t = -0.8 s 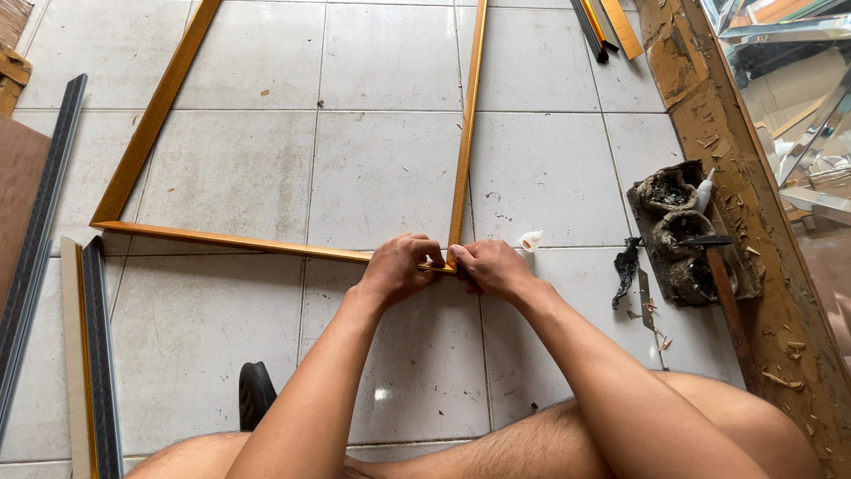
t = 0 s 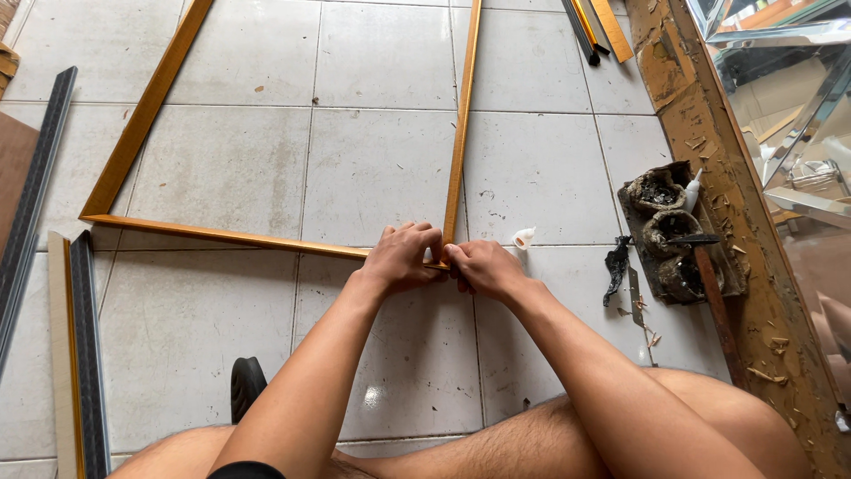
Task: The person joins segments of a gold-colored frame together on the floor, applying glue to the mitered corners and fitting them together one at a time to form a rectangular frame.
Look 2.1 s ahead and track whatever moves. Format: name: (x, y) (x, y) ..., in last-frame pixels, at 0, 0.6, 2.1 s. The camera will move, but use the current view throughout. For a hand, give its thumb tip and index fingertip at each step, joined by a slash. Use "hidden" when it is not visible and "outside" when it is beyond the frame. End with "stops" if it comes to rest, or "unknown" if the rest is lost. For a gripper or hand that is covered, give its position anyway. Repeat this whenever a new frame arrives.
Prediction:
small white glue bottle: (523, 239) (523, 239) (505, 242)
left hand: (439, 276)/(437, 262) (432, 276)/(461, 224) (435, 277)/(458, 248)
right hand: (447, 246)/(450, 279) (441, 247)/(454, 286) (495, 256)/(496, 240)

